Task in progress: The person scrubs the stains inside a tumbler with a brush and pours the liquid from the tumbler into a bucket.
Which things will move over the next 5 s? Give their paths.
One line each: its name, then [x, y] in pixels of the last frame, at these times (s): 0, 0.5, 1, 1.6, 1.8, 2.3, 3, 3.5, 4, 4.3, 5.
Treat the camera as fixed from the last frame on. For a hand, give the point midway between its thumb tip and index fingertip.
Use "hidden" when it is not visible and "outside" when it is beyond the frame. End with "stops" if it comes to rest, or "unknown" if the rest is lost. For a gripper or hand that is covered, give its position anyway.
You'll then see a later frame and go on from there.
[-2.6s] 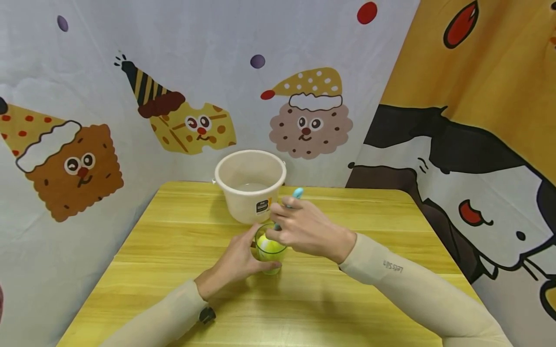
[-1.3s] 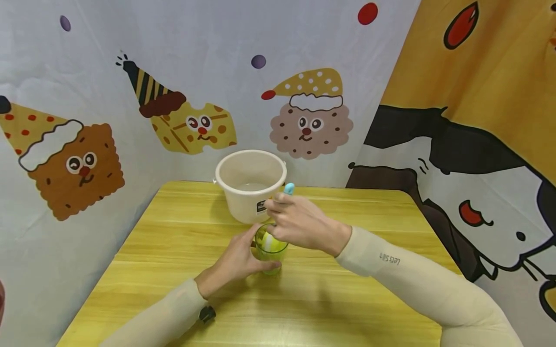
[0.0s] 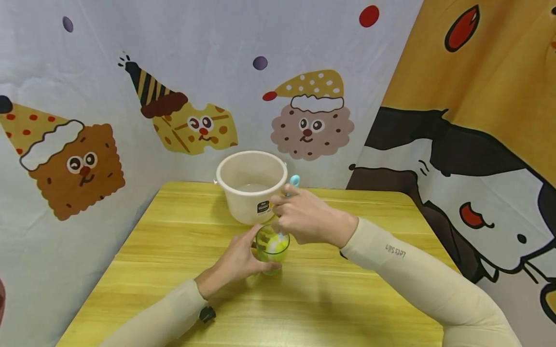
right hand: [291, 227] [285, 233] [284, 235] [284, 230] [285, 226] [286, 220] [284, 219] [285, 222] [289, 226] [287, 228] [282, 234]

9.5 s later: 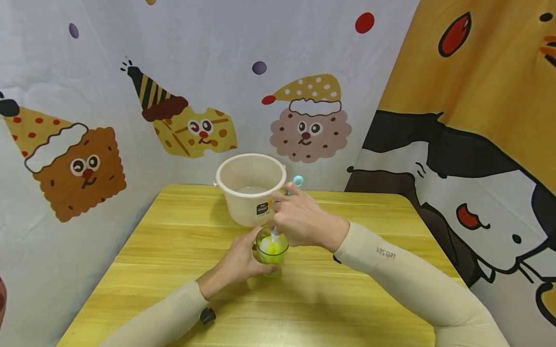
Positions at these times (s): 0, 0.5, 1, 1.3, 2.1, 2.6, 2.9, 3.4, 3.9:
right hand: [277, 230] [282, 225] [281, 222] [280, 223] [286, 223] [289, 226] [290, 227] [289, 231] [285, 232]

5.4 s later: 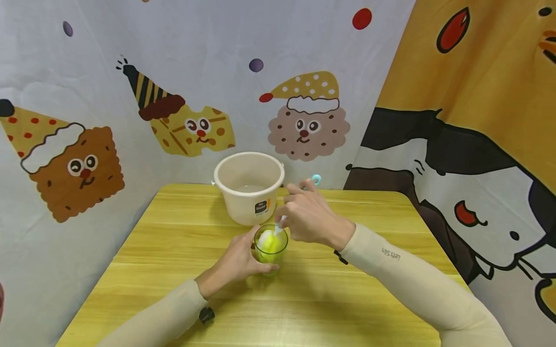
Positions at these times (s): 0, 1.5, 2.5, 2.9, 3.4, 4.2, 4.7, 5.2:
yellow sponge brush with blue handle: [287, 217] [298, 216] [306, 211] [311, 209] [317, 210] [329, 211] [339, 210] [347, 213]
right hand: [282, 225] [296, 219] [306, 214] [310, 212] [317, 213] [329, 212] [339, 211] [347, 214]

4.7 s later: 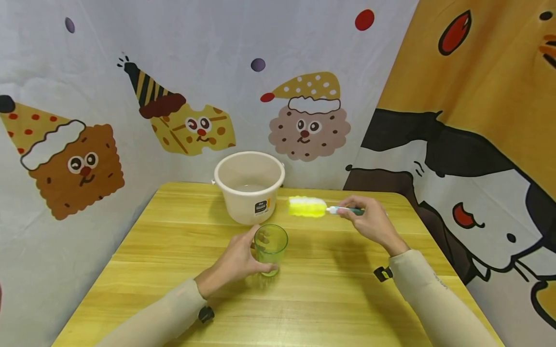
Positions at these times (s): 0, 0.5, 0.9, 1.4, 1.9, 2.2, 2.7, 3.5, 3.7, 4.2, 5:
yellow sponge brush with blue handle: [340, 210] [347, 214] [349, 219] [350, 224] [351, 229] [351, 231] stops
right hand: [340, 211] [348, 215] [350, 219] [351, 225] [352, 229] [353, 231] [352, 233] [353, 233] [352, 229] [345, 212] [319, 198]

